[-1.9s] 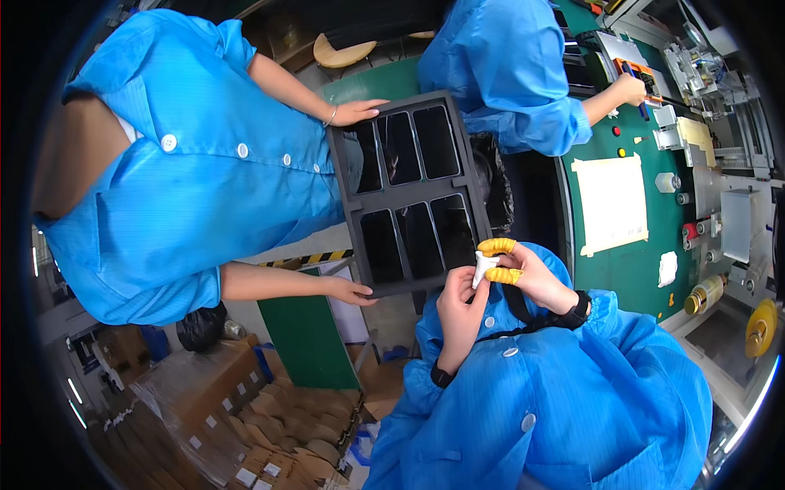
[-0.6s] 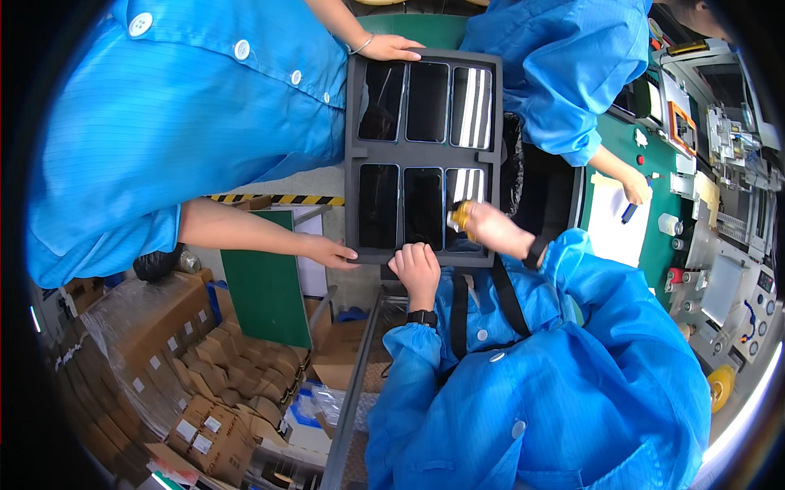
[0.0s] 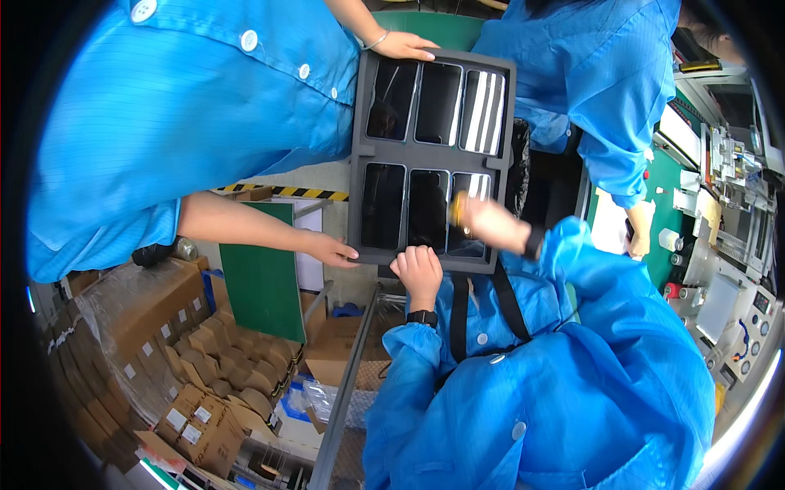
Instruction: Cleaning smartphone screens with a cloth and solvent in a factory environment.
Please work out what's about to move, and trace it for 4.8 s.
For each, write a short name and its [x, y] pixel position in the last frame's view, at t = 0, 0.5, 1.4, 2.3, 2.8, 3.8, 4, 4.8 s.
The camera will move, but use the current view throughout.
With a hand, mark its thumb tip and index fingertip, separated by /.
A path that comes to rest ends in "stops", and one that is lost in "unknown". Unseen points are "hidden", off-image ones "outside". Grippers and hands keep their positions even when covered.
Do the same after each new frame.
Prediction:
small white cleaning cloth: [454, 212] [468, 196] [469, 237] [456, 246] [471, 216] [453, 202] [454, 217] [428, 180]
right hand: [468, 224]/[464, 217] [480, 217]/[476, 209] [482, 245]/[480, 239] [469, 254]/[462, 246] [484, 228]/[480, 223] [468, 216]/[462, 207] [467, 228]/[456, 219] [439, 192]/[440, 187]

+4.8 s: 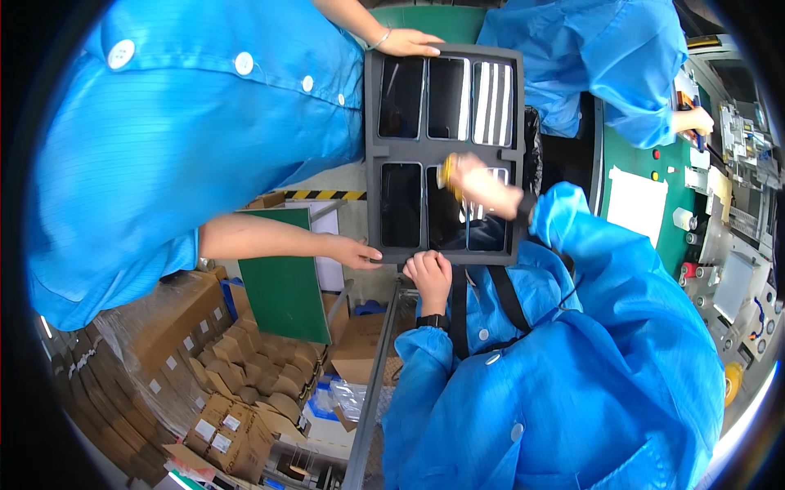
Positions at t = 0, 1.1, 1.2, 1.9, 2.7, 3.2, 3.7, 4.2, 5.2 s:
small white cleaning cloth: [443, 176] [444, 237] [443, 213] [453, 182] [439, 144] [402, 222] [402, 169] [395, 239] [406, 174]
left hand: [440, 256]/[436, 254] [433, 260]/[426, 260] [433, 259]/[427, 259] [431, 259]/[425, 260] [434, 263]/[430, 264] [431, 264]/[427, 264] [435, 266]/[431, 267] [400, 262]/[395, 261] [385, 252]/[380, 251]
right hand: [455, 188]/[456, 183] [458, 225]/[452, 221] [460, 213]/[455, 208] [467, 199]/[463, 194] [449, 175]/[445, 166] [422, 226]/[418, 221] [416, 189]/[415, 185] [413, 234]/[414, 229] [418, 190]/[412, 183]

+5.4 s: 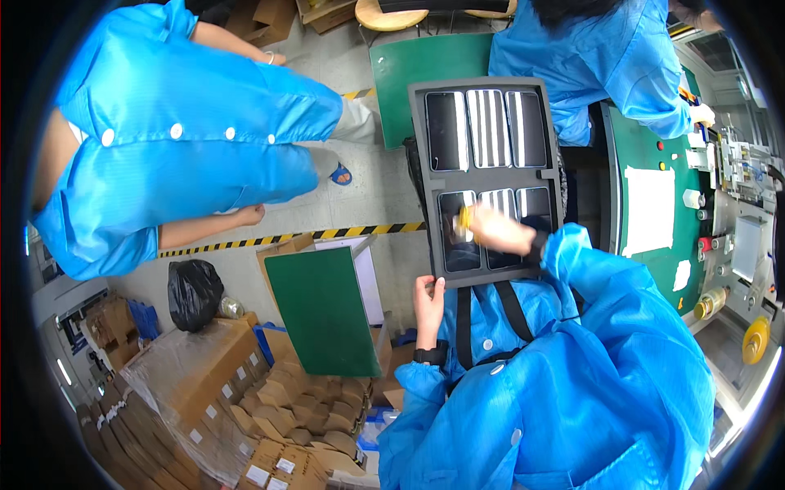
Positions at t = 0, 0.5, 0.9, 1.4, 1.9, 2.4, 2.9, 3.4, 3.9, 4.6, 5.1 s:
small white cleaning cloth: [459, 225] [445, 200] [443, 248] [446, 226] [469, 171] [447, 229] [457, 266] [446, 203] [448, 220] [473, 244] [462, 233]
right hand: [473, 224]/[470, 220] [459, 219]/[459, 215] [459, 252]/[455, 248] [465, 218]/[460, 214] [476, 189]/[473, 181] [466, 238]/[457, 232] [475, 268]/[466, 266] [460, 217]/[457, 210] [467, 227]/[462, 222] [487, 239]/[480, 233] [478, 235]/[469, 231]

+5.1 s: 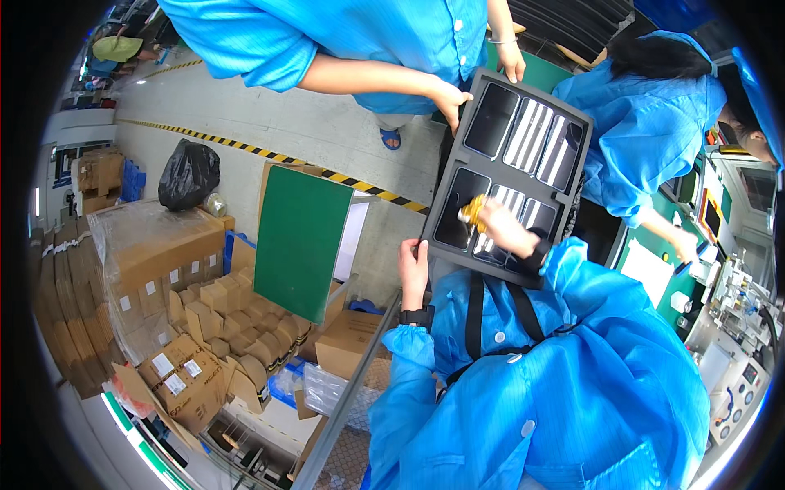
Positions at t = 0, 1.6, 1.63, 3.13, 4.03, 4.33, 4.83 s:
small white cleaning cloth: [465, 216] [529, 239] [529, 240] [486, 129] [485, 149] [489, 153] [507, 125]
black foam tray of six phone screens: [514, 179] [516, 179] [517, 178] [512, 194] [504, 194] stops
left hand: [424, 243]/[416, 242] [469, 249]/[468, 243] [481, 251]/[481, 244] [435, 231]/[432, 224] [427, 232]/[424, 225] stops
right hand: [478, 225]/[472, 217] [538, 237]/[528, 227] [538, 239]/[528, 229] [497, 139]/[498, 137] [498, 154]/[497, 147] [495, 163]/[496, 158] [518, 138]/[517, 127]

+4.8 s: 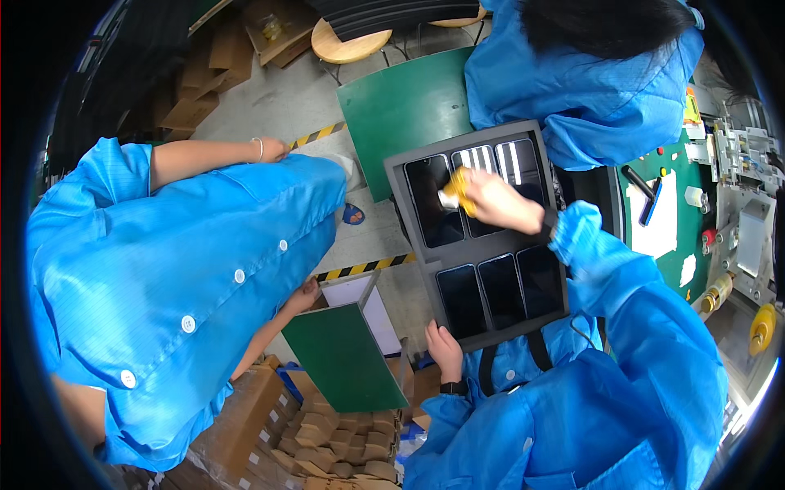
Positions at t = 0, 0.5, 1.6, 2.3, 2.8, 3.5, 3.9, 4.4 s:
small white cleaning cloth: [448, 198] [419, 201] [435, 201] [411, 173] [442, 160] [422, 177] [444, 218] [440, 197]
right hand: [466, 205]/[459, 194] [438, 214]/[424, 204] [447, 212]/[439, 202] [427, 186]/[419, 173] [456, 173]/[449, 159] [443, 194]/[438, 185] [458, 224]/[452, 216] [458, 205]/[449, 195]

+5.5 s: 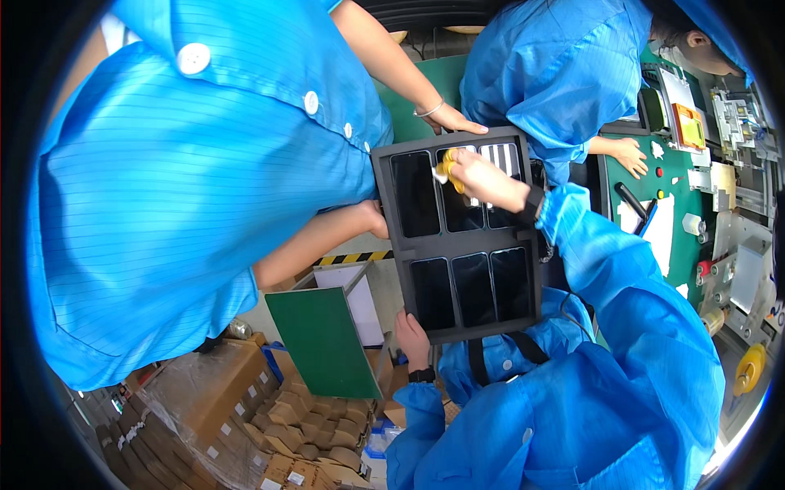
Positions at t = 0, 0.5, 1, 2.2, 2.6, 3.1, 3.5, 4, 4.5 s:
small white cleaning cloth: [440, 173] [451, 235] [440, 223] [457, 155] [466, 157] [447, 180] [436, 155] [436, 167] [443, 158]
right hand: [456, 183]/[451, 177] [466, 230]/[462, 226] [473, 212]/[470, 207] [470, 167]/[466, 158] [477, 183]/[471, 174] [466, 198]/[462, 191] [452, 172]/[446, 162] [449, 181]/[447, 175] [454, 172]/[453, 166]

